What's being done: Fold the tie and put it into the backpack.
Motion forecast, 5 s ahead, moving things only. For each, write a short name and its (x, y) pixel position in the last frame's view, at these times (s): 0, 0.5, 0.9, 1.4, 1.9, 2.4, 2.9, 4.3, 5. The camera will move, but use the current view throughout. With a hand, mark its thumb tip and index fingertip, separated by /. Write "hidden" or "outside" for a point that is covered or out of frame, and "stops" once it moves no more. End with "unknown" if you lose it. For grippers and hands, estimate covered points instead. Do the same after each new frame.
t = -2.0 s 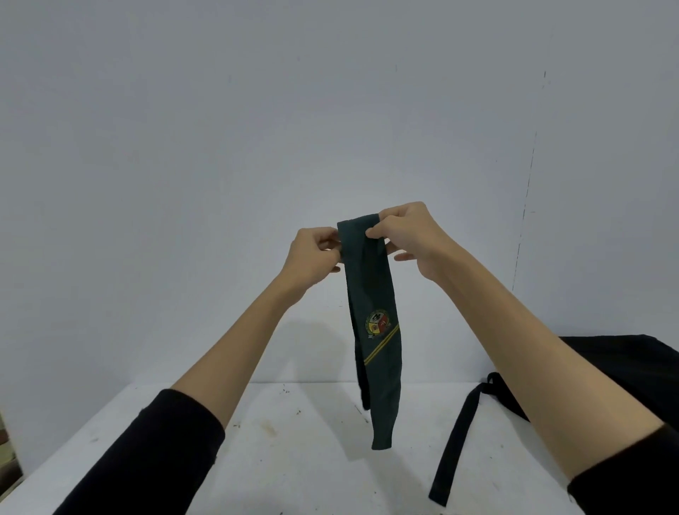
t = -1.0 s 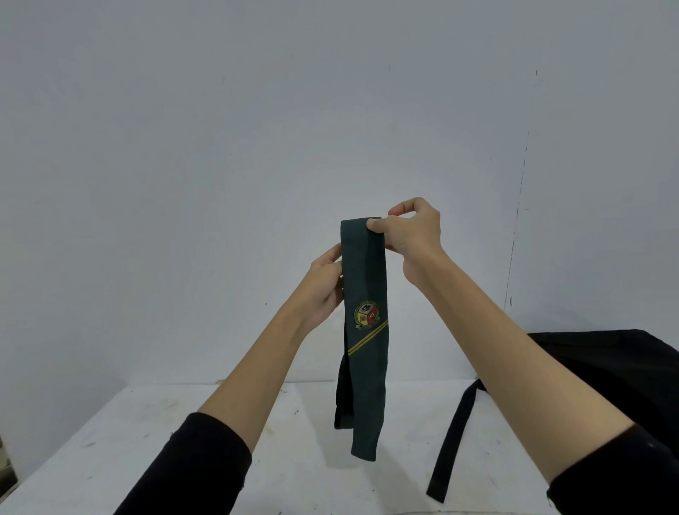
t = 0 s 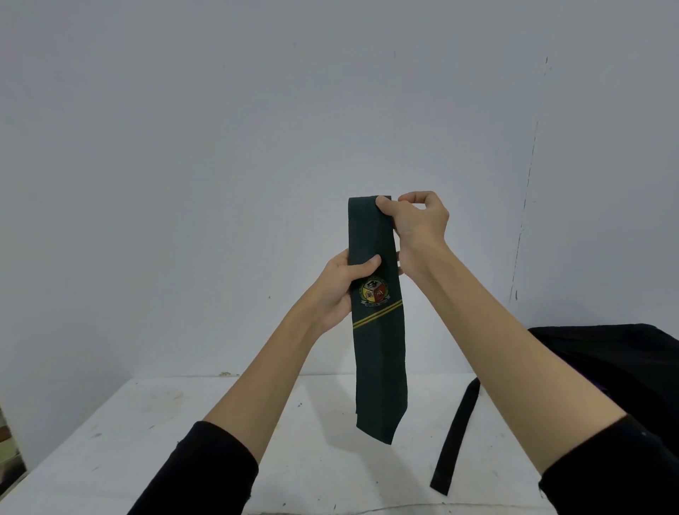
dark green necktie: (377, 312) (365, 320) (359, 329) (359, 327) (362, 309) (365, 300) (371, 296) (371, 308) (352, 339)
left hand: (383, 256)/(386, 246) (379, 266)/(386, 256) (369, 278)/(377, 267) (367, 272)/(376, 264) (378, 303)/(384, 298) (380, 329)/(386, 315) (376, 350)/(382, 338) (372, 323)/(377, 311) (359, 291)/(366, 284)
right hand: (378, 199)/(399, 198) (383, 198)/(396, 197) (351, 225)/(349, 238) (353, 241)/(351, 236) (363, 204)/(356, 207) (365, 192)/(358, 193) (376, 192)/(371, 195) (377, 203)/(376, 204) (360, 296)/(343, 273)

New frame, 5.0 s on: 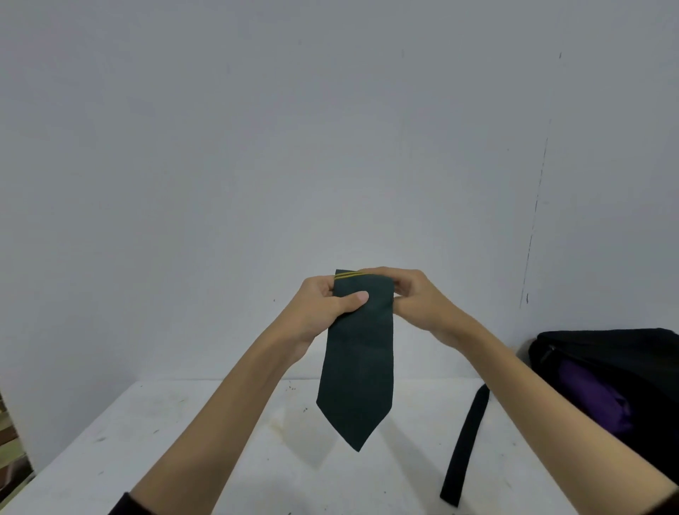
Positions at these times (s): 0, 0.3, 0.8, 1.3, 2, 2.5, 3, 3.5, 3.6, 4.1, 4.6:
dark green necktie: (359, 345) (364, 349) (374, 336) (360, 337) (372, 328) (380, 305) (381, 304) (371, 309) (370, 311) (387, 314) (379, 309)
left hand: (366, 296)/(373, 288) (369, 306)/(374, 298) (372, 297)/(371, 279) (367, 298)/(359, 284) (377, 290)/(351, 273) (371, 300)/(354, 294) (370, 311)/(365, 298) (362, 296)/(347, 287) (362, 295)/(344, 277) (393, 320)/(392, 302) (401, 320)/(394, 302)
right hand: (367, 300)/(349, 277) (375, 279)/(354, 271) (373, 291)/(360, 281) (377, 293)/(361, 286) (369, 277)/(360, 268) (383, 253)/(376, 249) (384, 254)/(378, 250) (372, 264)/(364, 255) (369, 256)/(363, 254) (379, 247)/(379, 247) (388, 245)/(384, 243)

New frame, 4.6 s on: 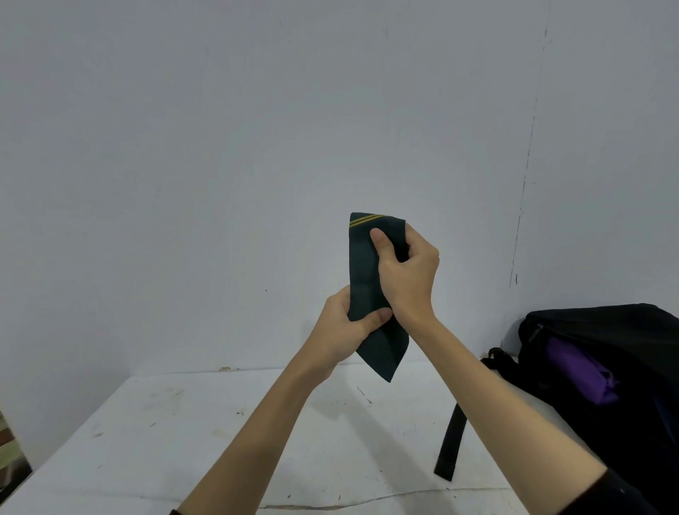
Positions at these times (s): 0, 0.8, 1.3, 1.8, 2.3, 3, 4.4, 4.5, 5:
dark green necktie: (370, 293) (375, 290) (382, 291) (382, 307) (448, 352) (618, 377) hidden hidden (671, 383)
black ASUS backpack: (622, 393) (622, 393) (622, 393) (622, 393) (622, 393) outside outside outside outside
left hand: (391, 303)/(384, 286) (390, 302)/(388, 288) (388, 305)/(383, 293) (381, 283)/(359, 260) (426, 323)/(443, 308) (554, 364)/(557, 338) (609, 347)/(620, 337) (602, 345)/(621, 343) (599, 363)/(597, 361)
right hand: (377, 229)/(372, 227) (384, 221)/(383, 234) (372, 245)/(377, 229) (368, 252)/(370, 238) (425, 273)/(419, 284) (588, 319)/(598, 327) (638, 352)/(624, 340) (640, 351)/(626, 340) (638, 353)/(620, 333)

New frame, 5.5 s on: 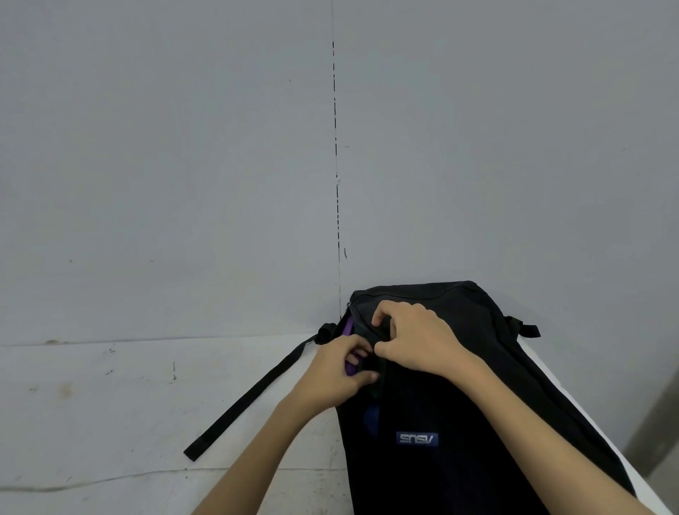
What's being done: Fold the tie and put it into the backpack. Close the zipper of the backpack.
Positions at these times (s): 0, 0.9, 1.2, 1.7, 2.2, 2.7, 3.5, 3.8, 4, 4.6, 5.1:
dark green necktie: (375, 385) outside outside outside outside outside outside hidden hidden hidden hidden
black ASUS backpack: (454, 414) (447, 452) (386, 461) outside outside (116, 486) (129, 443) (71, 485) outside outside outside
left hand: (376, 374)/(375, 349) (308, 353)/(309, 377) (269, 348)/(255, 372) (61, 386)/(18, 423) (99, 434)/(65, 438) (83, 359)/(103, 355) (96, 362)/(107, 367) (35, 424)/(37, 432) (24, 436)/(37, 439) outside outside
right hand: (375, 338)/(369, 317) (355, 341)/(361, 339) (308, 333)/(314, 335) (88, 386)/(88, 389) (26, 424)/(46, 424) (145, 335)/(135, 336) (164, 323)/(161, 327) (142, 334)/(121, 334) (99, 398)/(78, 417) (88, 418)/(89, 398) outside

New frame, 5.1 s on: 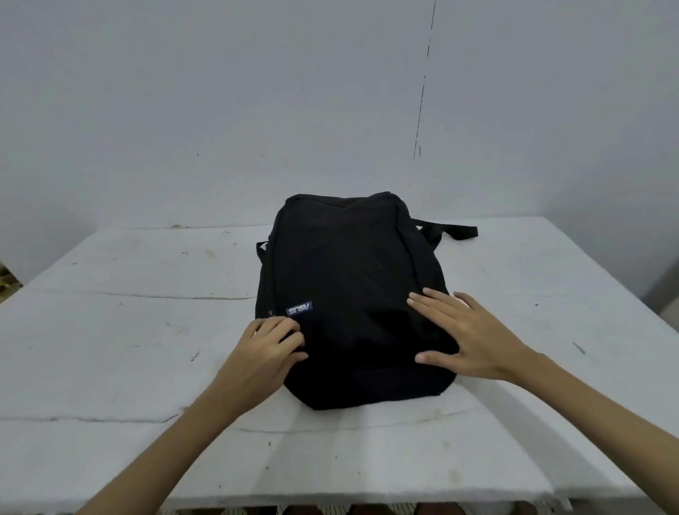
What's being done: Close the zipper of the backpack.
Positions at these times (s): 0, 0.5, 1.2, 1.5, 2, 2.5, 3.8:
black ASUS backpack: (353, 297) (358, 272) (341, 154) (339, 151) (331, 145) (331, 157) (332, 184)
left hand: (305, 347)/(298, 347) (270, 246)/(272, 267) (278, 33)/(271, 46) (325, 48)/(321, 53) (297, 26)/(284, 0) (292, 61)/(297, 49) (294, 140)/(286, 126)
right hand: (414, 354)/(406, 297) (445, 235)/(445, 256) (387, 25)/(394, 55) (386, 33)/(392, 62) (350, 26)/(365, 3) (353, 48)/(355, 38) (364, 124)/(367, 121)

